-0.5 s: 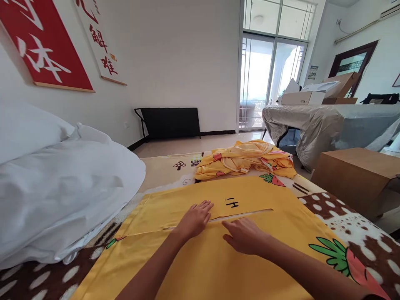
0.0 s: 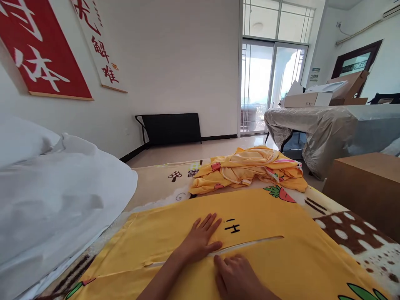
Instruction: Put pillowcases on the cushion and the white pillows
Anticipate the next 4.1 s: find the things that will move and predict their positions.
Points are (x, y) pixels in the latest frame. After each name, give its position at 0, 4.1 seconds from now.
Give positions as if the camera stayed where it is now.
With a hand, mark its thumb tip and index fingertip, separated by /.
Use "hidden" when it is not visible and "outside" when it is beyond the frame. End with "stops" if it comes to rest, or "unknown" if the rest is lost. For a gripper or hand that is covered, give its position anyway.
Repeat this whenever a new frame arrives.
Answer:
white pillow with navy stripe: (62, 208) (344, 161)

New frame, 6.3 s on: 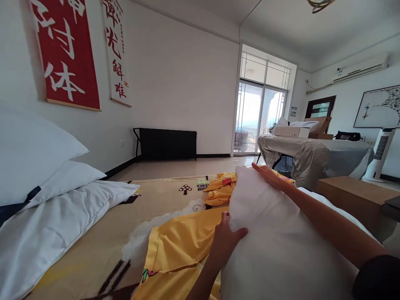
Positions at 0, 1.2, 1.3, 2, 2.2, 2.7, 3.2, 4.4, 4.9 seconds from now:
white pillow with navy stripe: (288, 246) (322, 249) (319, 248) (301, 238) (304, 239) (300, 241) (302, 243) (308, 237) (309, 236)
left hand: (246, 230)/(234, 216) (234, 243)/(233, 248) (232, 241)/(228, 247) (230, 248)/(235, 246) (244, 239)/(236, 201) (251, 230)/(243, 229) (240, 218)/(234, 223) (235, 237)/(233, 239) (234, 214)/(232, 216)

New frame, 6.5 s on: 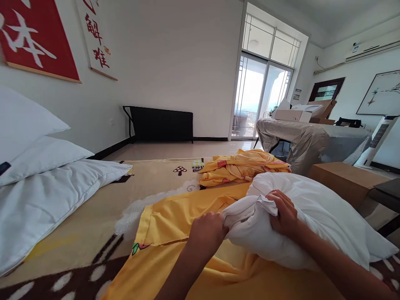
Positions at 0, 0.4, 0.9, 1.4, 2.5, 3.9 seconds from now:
yellow printed pillowcase: (212, 262) (212, 262) (212, 262) (212, 262) (194, 257) (205, 268)
white pillow with navy stripe: (306, 221) (312, 216) (299, 208) (294, 201) (284, 216) (279, 214)
left hand: (225, 228)/(221, 234) (237, 205)/(235, 214) (238, 218)/(237, 222) outside/(277, 268) (206, 217)/(209, 215) (206, 211)/(212, 201)
right hand: (272, 206)/(265, 203) (285, 194)/(279, 191) (275, 172)/(271, 174) (234, 186)/(237, 188) (217, 260)/(211, 256) (205, 221)/(201, 223)

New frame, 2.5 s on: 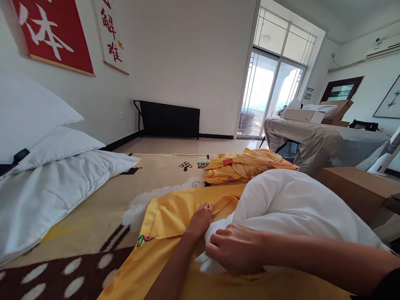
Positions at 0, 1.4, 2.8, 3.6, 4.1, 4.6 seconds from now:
yellow printed pillowcase: (197, 254) (210, 272) (231, 293) (215, 297) (219, 278) (226, 289)
white pillow with navy stripe: (294, 221) (287, 218) (307, 220) (308, 230) (309, 228) (311, 227)
left hand: (210, 214)/(213, 212) (211, 209)/(218, 199) (207, 201)/(205, 210) (212, 214)/(209, 203) (232, 186)/(232, 179) (234, 196)/(235, 193)
right hand: (221, 260)/(216, 256) (209, 218)/(205, 220) (198, 231)/(194, 222) (239, 206)/(238, 206) unknown

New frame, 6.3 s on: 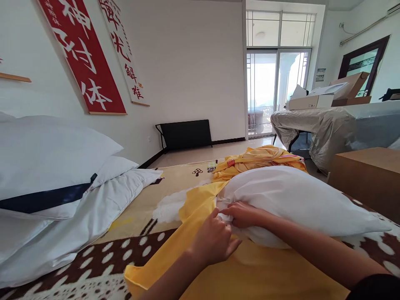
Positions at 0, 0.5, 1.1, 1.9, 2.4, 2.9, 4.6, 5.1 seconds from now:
yellow printed pillowcase: (200, 246) (210, 252) (212, 248) (210, 240) (221, 211) hidden (202, 213) (204, 215)
white pillow with navy stripe: (294, 207) (291, 206) (288, 205) (275, 192) (268, 184) (256, 188) stops
left hand: (240, 240)/(226, 237) (244, 226)/(229, 234) (233, 216)/(231, 222) (218, 210)/(212, 202) (206, 181)/(203, 179) unknown

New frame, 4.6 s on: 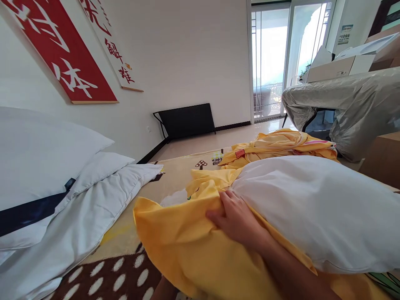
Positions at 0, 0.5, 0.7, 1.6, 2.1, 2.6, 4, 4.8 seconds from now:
yellow printed pillowcase: (209, 242) (213, 244) (216, 251) (216, 252) (221, 255) (222, 257) (225, 254) (222, 250)
right hand: (213, 208)/(216, 201) (217, 201)/(215, 198) (212, 215)/(202, 220) (219, 223)/(213, 225) (207, 229)/(211, 229) (206, 230)/(212, 234) (207, 206)/(217, 210) (210, 202)/(218, 209)

